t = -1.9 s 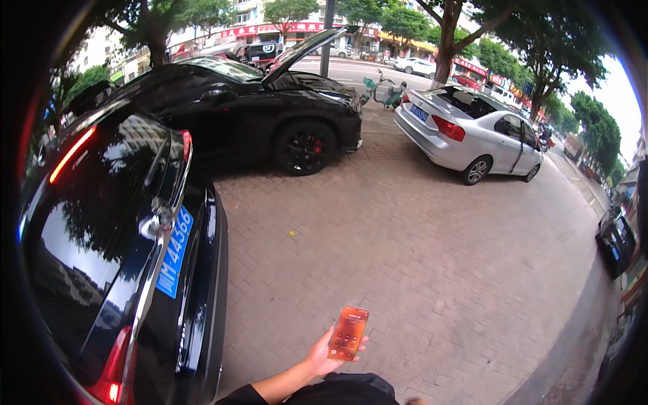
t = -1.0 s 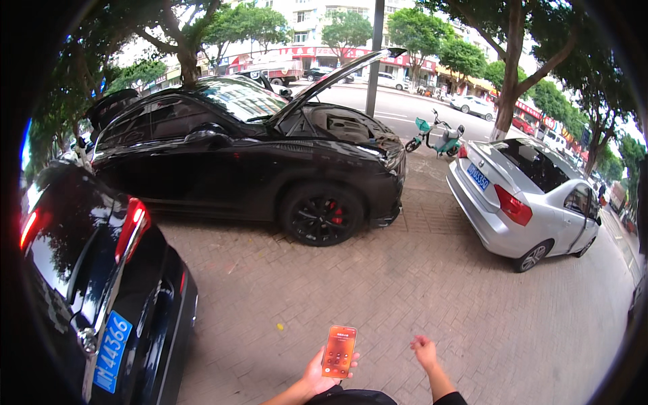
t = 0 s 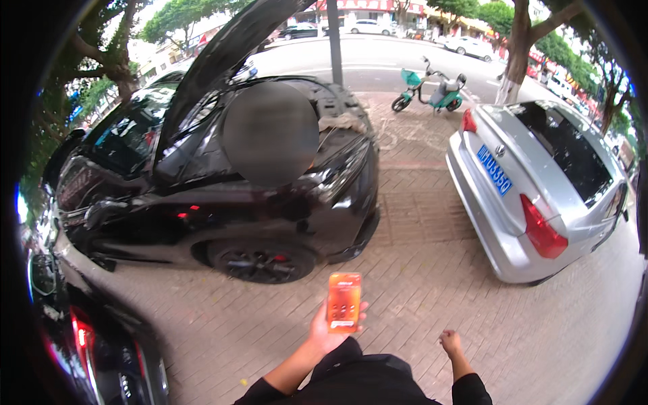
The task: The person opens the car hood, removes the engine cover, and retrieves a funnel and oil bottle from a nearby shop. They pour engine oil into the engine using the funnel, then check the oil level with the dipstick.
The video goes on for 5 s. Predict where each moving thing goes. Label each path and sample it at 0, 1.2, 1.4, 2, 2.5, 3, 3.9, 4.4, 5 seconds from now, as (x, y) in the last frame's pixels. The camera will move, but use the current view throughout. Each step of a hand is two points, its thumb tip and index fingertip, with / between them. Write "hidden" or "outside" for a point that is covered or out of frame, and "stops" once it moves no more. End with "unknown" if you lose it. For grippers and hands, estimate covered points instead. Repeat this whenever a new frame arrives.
smartphone: (344, 302) (327, 182) (325, 184) hidden hidden (326, 169) (335, 162) (330, 155) (322, 166)
left hand: (324, 299)/(352, 296) (315, 185)/(326, 179) (313, 185)/(323, 182) (323, 174)/(329, 172) (325, 163)/(324, 166) (326, 167)/(327, 171) (332, 169)/(330, 166) (328, 158)/(326, 159) (327, 170)/(324, 161)
right hand: (439, 339)/(440, 337) (375, 148)/(374, 147) (330, 123)/(328, 121) (261, 125)/(258, 124) (256, 147)/(254, 150) (258, 143)/(257, 147) (256, 142)/(255, 144) (253, 135)/(251, 137) (247, 136)/(245, 137)

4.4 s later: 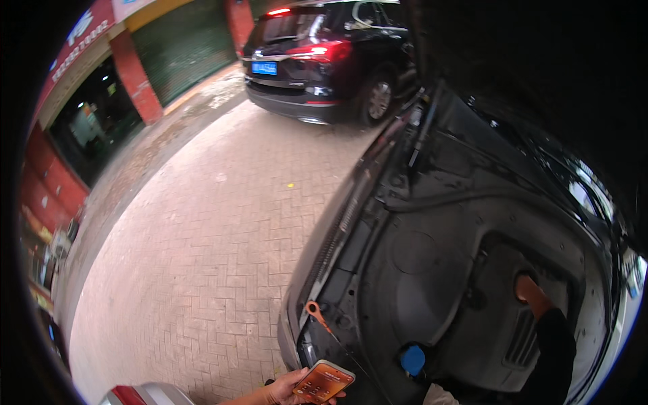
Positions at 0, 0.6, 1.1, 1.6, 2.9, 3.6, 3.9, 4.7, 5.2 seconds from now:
smartphone: (324, 382) (336, 364) (343, 370) (354, 378) outside outside outside outside outside
left hand: (304, 368)/(339, 377) (317, 362)/(348, 374) (325, 356)/(354, 369) (340, 364)/(362, 377) outside outside (447, 357)/(443, 349) (464, 246)/(463, 242) (466, 251)/(465, 247)
right hand: (522, 288)/(521, 285) (526, 277)/(526, 274) (528, 270)/(529, 268) (532, 268)/(533, 267) outside outside outside outside outside

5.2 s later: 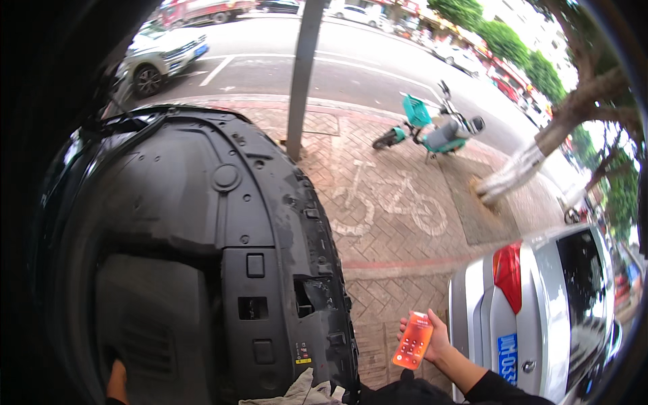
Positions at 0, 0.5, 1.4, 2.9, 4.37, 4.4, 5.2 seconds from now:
smartphone: (413, 340) (402, 341) (404, 339) (405, 340) (390, 336) (387, 336) (381, 374)
left hand: (128, 370)/(126, 369) (121, 334)/(120, 333) (113, 345)/(113, 346) (124, 365)/(124, 370) (109, 353)/(111, 361) (108, 351)/(111, 359) (368, 404)/(373, 366)
right hand: (431, 310)/(411, 313) (420, 312)/(402, 313) (424, 308)/(404, 307) (417, 307)/(396, 307) (404, 298)/(374, 303) (401, 295)/(370, 301) (388, 376)/(345, 379)

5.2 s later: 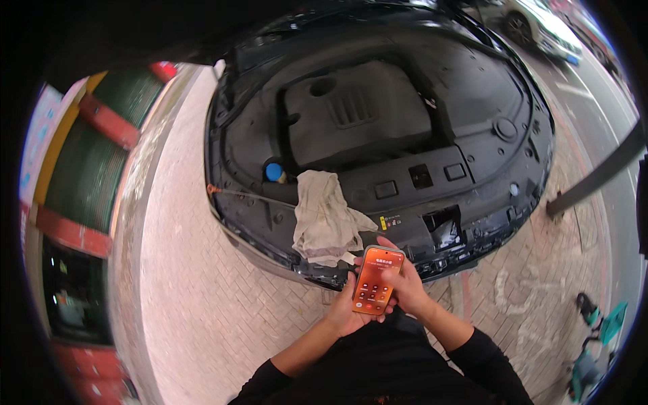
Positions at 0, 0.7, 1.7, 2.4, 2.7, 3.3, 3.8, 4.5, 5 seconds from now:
smartphone: (378, 280) (338, 335) hidden hidden hidden hidden hidden hidden hidden
dark grey plastic engine cover: (354, 111) (354, 111) (354, 111) (354, 111) (351, 112) (351, 98) (350, 91) (348, 103) (351, 108)
left hand: (345, 272)/(384, 279) (313, 339)/(346, 332) (340, 378)/(333, 380) (291, 220)/(293, 221) (304, 149)/(303, 152) (289, 120)/(291, 123) (267, 104)/(269, 107) (272, 114)/(274, 114) (288, 143)/(285, 143)
right hand: (380, 276)/(376, 246) (357, 354)/(352, 312) (405, 296)/(401, 277) (427, 128)/(427, 135) (438, 125)/(439, 135) (439, 91)/(438, 98) (434, 69)/(437, 75) (428, 85)/(432, 89) (417, 88)/(429, 94)

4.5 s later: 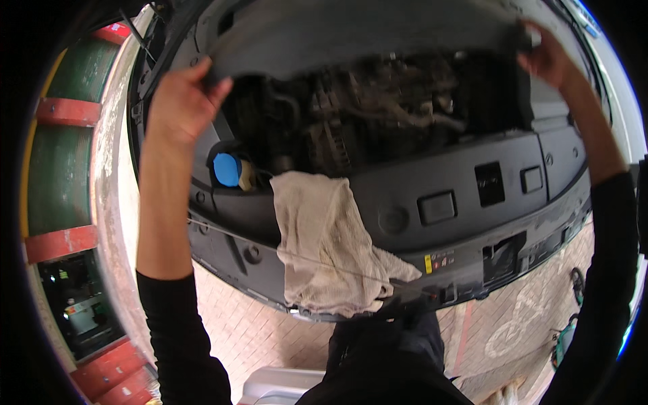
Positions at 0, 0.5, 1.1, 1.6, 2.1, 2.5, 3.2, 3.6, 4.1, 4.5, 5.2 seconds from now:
dark grey plastic engine cover: (364, 28) (364, 33) (358, 43) (357, 41) (357, 34) (358, 32) (364, 36) outside outside outside (365, 20)
left hand: (206, 64)/(213, 62) (246, 111)/(243, 106) (277, 140)/(271, 136) (285, 136)/(276, 130) (279, 140)/(267, 130) (259, 118)/(258, 116) (294, 124)/(283, 125) (297, 134)/(295, 130) (258, 81)/(277, 94) (255, 88)/(275, 83) (241, 28)/(218, 60)
right hand: (517, 32)/(514, 37) (475, 22)/(484, 33) (451, 8)/(461, 25) (458, 6)/(477, 18) outside/(468, 17) (456, 6)/(462, 26) (471, 1)/(481, 26) outside unknown

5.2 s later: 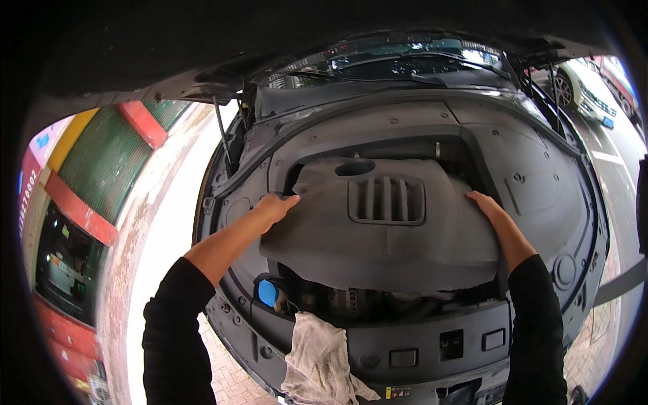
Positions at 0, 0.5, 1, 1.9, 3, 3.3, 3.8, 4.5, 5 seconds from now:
dark grey plastic engine cover: (383, 218) (375, 232) (376, 232) (468, 215) (528, 265) stops
left hand: (299, 196)/(279, 209) (310, 225)/(296, 241) (304, 162)/(299, 177) (372, 99)/(359, 124) (364, 196)/(343, 200) (364, 192)/(341, 198) (359, 187)/(337, 191) (357, 182)/(338, 186) (359, 188)/(341, 193)
right hand: (467, 192)/(464, 204) (472, 198)/(475, 209) (468, 206)/(472, 214) (562, 188)/(551, 196) (527, 351)/(543, 341) (523, 351)/(540, 340) (520, 350)/(538, 336) stops

